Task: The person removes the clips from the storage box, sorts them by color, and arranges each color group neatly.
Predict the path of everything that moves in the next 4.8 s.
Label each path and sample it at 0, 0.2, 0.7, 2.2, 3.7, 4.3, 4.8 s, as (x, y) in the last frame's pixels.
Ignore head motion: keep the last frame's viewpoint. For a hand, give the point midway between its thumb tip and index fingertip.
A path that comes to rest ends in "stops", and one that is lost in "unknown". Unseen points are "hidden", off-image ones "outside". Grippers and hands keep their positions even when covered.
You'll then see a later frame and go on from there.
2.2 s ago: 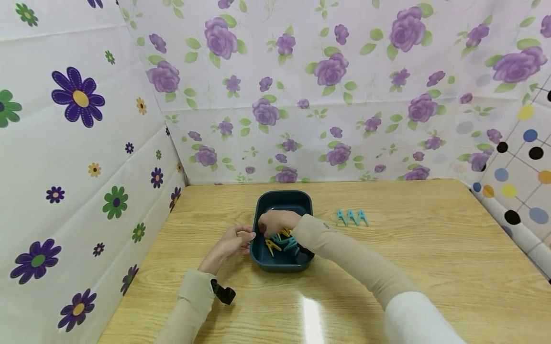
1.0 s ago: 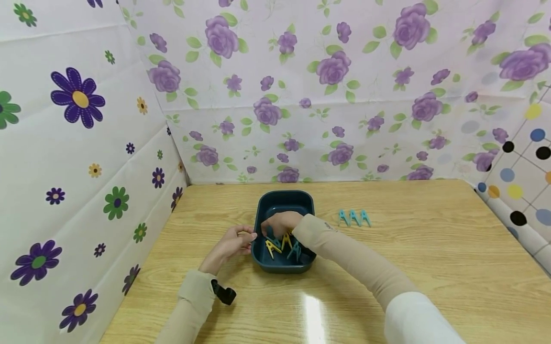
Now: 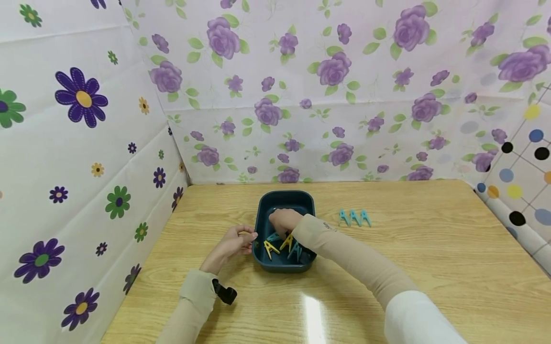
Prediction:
blue clothespin: (273, 237) (272, 236) (273, 234) (288, 211) (317, 199) (332, 203) (344, 202)
right hand: (279, 233) (279, 231) (278, 230) (288, 216) (316, 204) (331, 205) (342, 206)

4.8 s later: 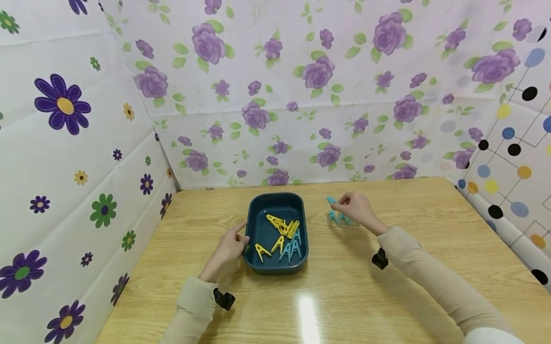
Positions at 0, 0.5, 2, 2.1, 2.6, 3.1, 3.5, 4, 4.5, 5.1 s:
blue clothespin: (332, 202) (346, 205) (362, 215) (362, 216) (363, 216) hidden hidden hidden (364, 216) (364, 216)
right hand: (330, 206) (342, 209) (360, 220) (360, 220) (364, 221) (356, 215) (342, 213) (333, 215) (320, 217) (301, 220)

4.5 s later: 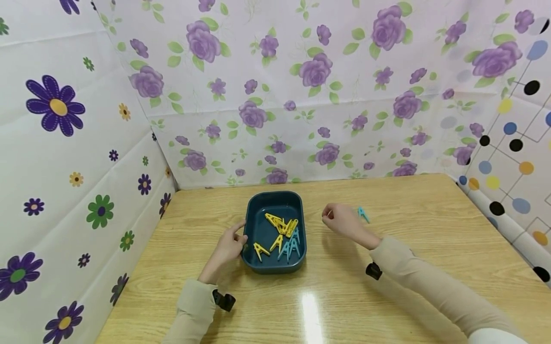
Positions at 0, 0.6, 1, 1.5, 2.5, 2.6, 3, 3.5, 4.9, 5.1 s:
blue clothespin: (294, 247) (294, 247) (294, 247) hidden hidden hidden hidden (287, 248) (294, 216) (299, 212)
right hand: (319, 216) (299, 219) (289, 224) (283, 236) (279, 243) (278, 243) (278, 241) (285, 245) (291, 218) (294, 215)

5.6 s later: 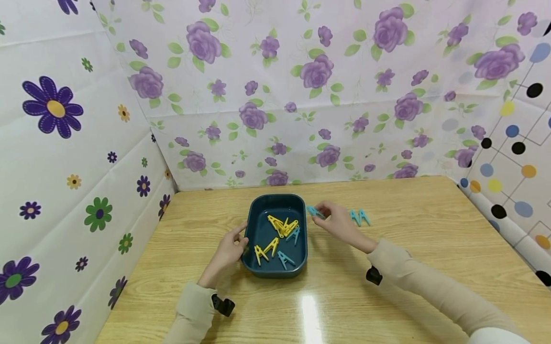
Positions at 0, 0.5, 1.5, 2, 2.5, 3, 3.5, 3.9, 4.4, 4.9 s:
blue clothespin: (314, 211) (328, 211) (346, 213) (355, 214) (364, 212) (374, 213) stops
right hand: (308, 214) (321, 213) (341, 216) (349, 216) (359, 215) (368, 215) (369, 215) (370, 213) (369, 213) (364, 207)

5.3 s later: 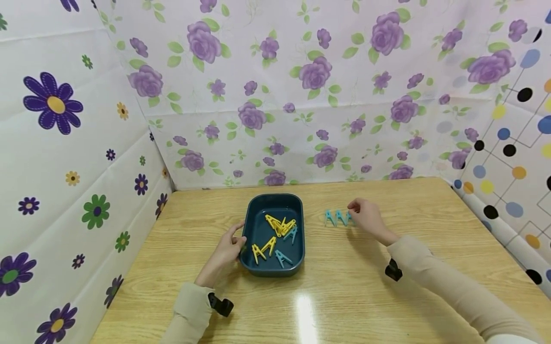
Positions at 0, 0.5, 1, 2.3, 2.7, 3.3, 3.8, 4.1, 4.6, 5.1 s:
blue clothespin: (282, 258) (282, 258) (282, 258) (282, 258) (282, 258) (279, 256) (279, 254) (278, 252) (274, 248) (285, 226)
right hand: (345, 208) (326, 210) (309, 212) (273, 240) (275, 255) (275, 253) (278, 256) (279, 254) (273, 248) (281, 226)

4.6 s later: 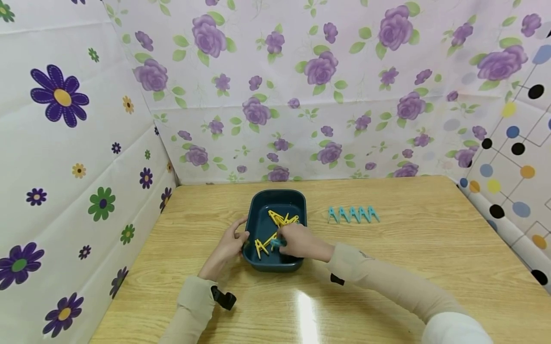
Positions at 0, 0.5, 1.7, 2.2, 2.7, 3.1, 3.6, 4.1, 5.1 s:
blue clothespin: (277, 244) (288, 222) (332, 211) (346, 213) (360, 212) (368, 210) (376, 209) (382, 210) (383, 214)
right hand: (276, 243) (284, 222) (327, 212) (341, 214) (355, 212) (363, 211) (370, 211) (376, 212) (382, 213)

